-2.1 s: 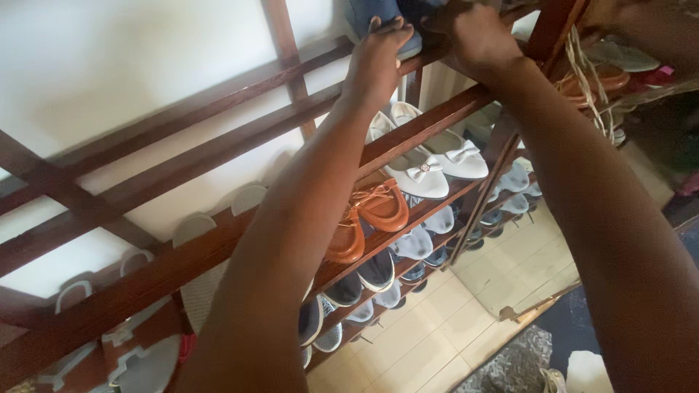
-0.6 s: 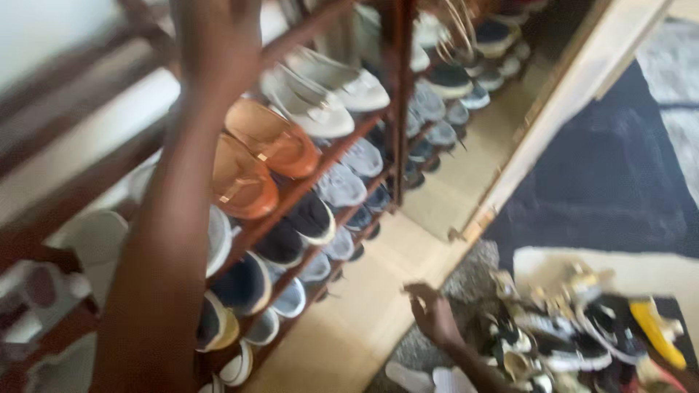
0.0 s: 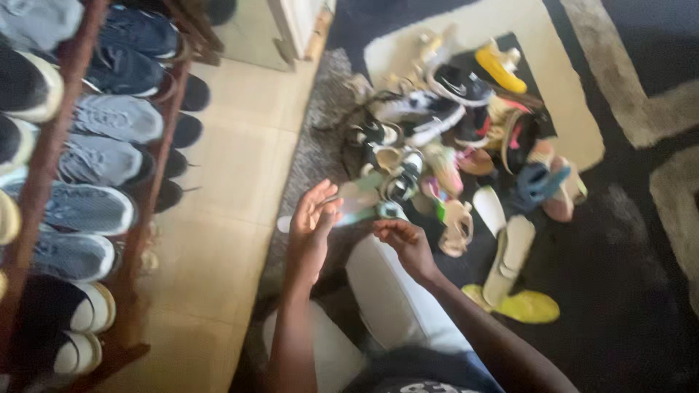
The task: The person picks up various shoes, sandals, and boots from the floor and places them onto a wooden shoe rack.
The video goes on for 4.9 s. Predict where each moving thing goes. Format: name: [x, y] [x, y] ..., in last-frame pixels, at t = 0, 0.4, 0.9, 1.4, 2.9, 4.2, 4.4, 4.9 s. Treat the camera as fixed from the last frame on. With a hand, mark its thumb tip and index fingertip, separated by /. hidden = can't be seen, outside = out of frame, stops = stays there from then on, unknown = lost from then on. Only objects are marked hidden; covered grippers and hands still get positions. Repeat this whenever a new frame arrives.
black Nike sneaker with white swoosh: [433, 119] [433, 119] [433, 119] [429, 110] [331, 217] [334, 241] [340, 236] [355, 211]
left hand: [331, 207]/[326, 183] [330, 242]/[328, 223] [342, 220]/[339, 211] [360, 182]/[356, 180] [316, 241]/[323, 214] [322, 235]/[327, 204] [326, 232]/[341, 207] [336, 222]/[345, 189]
right hand: [385, 234]/[378, 226] [443, 265]/[437, 259] [431, 125]/[432, 125] [437, 119]/[435, 116] [378, 222]/[379, 223] [377, 198]/[345, 190] [367, 204]/[343, 187] [376, 185]/[362, 176]

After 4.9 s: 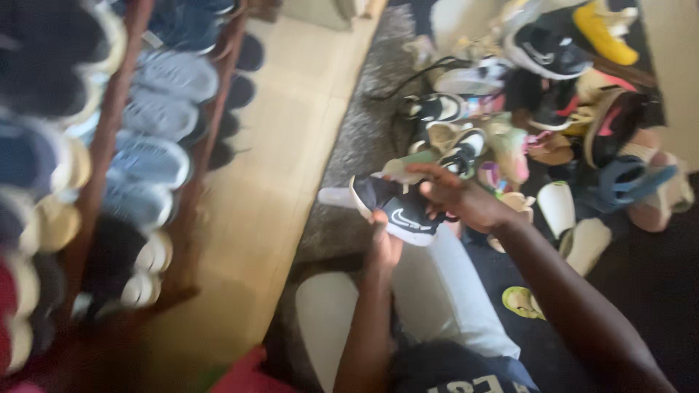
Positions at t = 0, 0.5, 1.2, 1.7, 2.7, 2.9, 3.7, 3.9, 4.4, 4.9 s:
black Nike sneaker with white swoosh: [395, 210] [492, 99] [470, 160] [381, 310] [414, 300] [416, 306] outside outside hidden outside
black Nike sneaker with white swoosh: [544, 47] [544, 47] [477, 98] [348, 253] [378, 337] [379, 342] outside outside hidden hidden
left hand: [373, 220]/[388, 183] [393, 175]/[381, 162] [378, 172]/[376, 165] [352, 260]/[338, 233] [340, 284]/[388, 274] [338, 288]/[377, 291] [14, 370]/[52, 289] outside unknown
right hand: [422, 186]/[408, 173] [508, 64]/[515, 58] [476, 115]/[482, 107] [373, 262]/[367, 240] [402, 348]/[374, 324] [391, 358]/[378, 324] outside outside unknown

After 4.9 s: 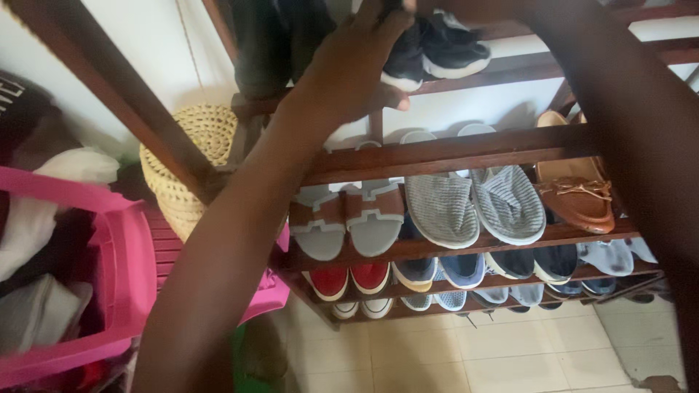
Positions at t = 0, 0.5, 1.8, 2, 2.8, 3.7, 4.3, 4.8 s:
black Nike sneaker with white swoosh: [451, 49] [438, 35] [441, 40] [435, 43] [438, 19] [463, 4] [448, 11] [448, 13]
black Nike sneaker with white swoosh: [402, 55] [387, 40] [381, 44] [382, 45] [377, 24] [415, 11] [401, 17] [392, 18]
left hand: [405, 101]/[405, 22] [386, 98]/[406, 44] [369, 53]/[351, 32] [371, 48]/[345, 47] [377, 41]/[354, 15] [403, 13]/outside [385, 12]/[370, 8] [373, 21]/[368, 12]
right hand: [439, 33]/[464, 5] [456, 74]/[442, 42] [470, 59]/[462, 36] [454, 46]/[467, 42] [448, 27]/[452, 31] [480, 12]/[480, 11] [464, 19]/[463, 14] [460, 20]/[460, 23]

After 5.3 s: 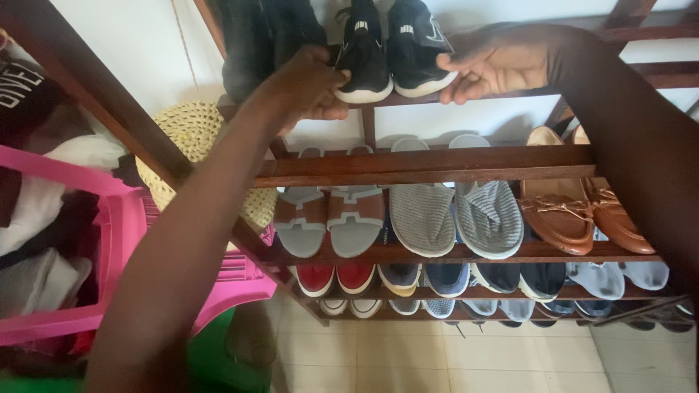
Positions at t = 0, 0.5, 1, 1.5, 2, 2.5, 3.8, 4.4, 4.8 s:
black Nike sneaker with white swoosh: [418, 51] [424, 46] [416, 47] [418, 45] [401, 13] stops
black Nike sneaker with white swoosh: [362, 55] [373, 39] [365, 42] [368, 45] [346, 19] stops
left hand: [348, 73]/[343, 80] [386, 102]/[391, 74] [375, 105]/[375, 67] [379, 108]/[371, 62] [351, 75]/[334, 45] [472, 384]/[469, 348] outside outside outside
right hand: [448, 60]/[446, 78] [448, 72]/[452, 85] [427, 86]/[434, 45] [423, 101]/[431, 66] [490, 113]/[490, 92] outside outside outside outside

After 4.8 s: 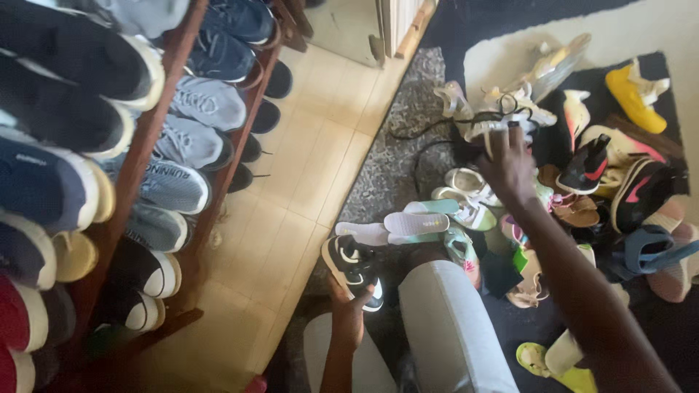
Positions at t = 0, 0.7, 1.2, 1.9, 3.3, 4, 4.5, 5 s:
black and cream strap sneaker: [353, 271] [331, 324] [255, 354] hidden hidden hidden hidden hidden
black and cream strap sneaker: [502, 136] [632, 194] [426, 196] hidden hidden hidden hidden hidden
left hand: [374, 287]/[339, 262] [344, 345]/[304, 311] outside/[234, 327] unknown
right hand: [487, 156]/[500, 136] [623, 163]/[626, 156] [506, 185]/[493, 157] unknown

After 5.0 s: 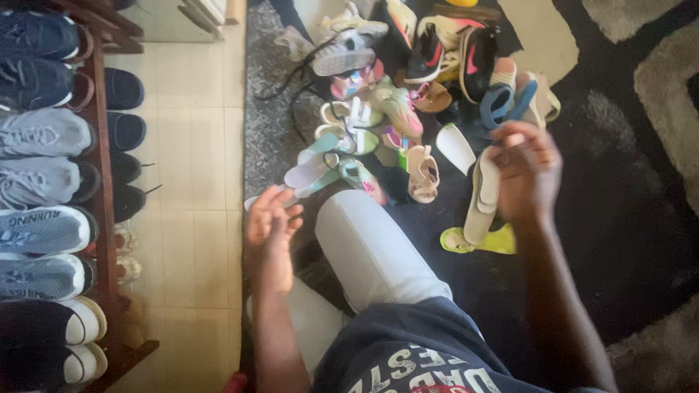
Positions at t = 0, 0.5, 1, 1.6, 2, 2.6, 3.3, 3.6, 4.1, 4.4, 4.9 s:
white and green sandal: [347, 139] [347, 139] [336, 138] [246, 194] [261, 200] [157, 146] hidden outside hidden hidden hidden
white and green sandal: [349, 112] [349, 112] [349, 112] [349, 112] [336, 108] [309, 106] hidden hidden hidden hidden hidden
left hand: [280, 210]/[277, 189] [292, 216]/[293, 202] [330, 188]/[330, 185] [263, 218]/[229, 211] [270, 225]/[271, 225] [198, 185]/[209, 162] unknown
right hand: [513, 140]/[506, 134] [396, 175]/[392, 169] [363, 150]/[364, 158] [355, 192]/[345, 187] [354, 129]/[356, 104] [323, 117]/[315, 126] unknown

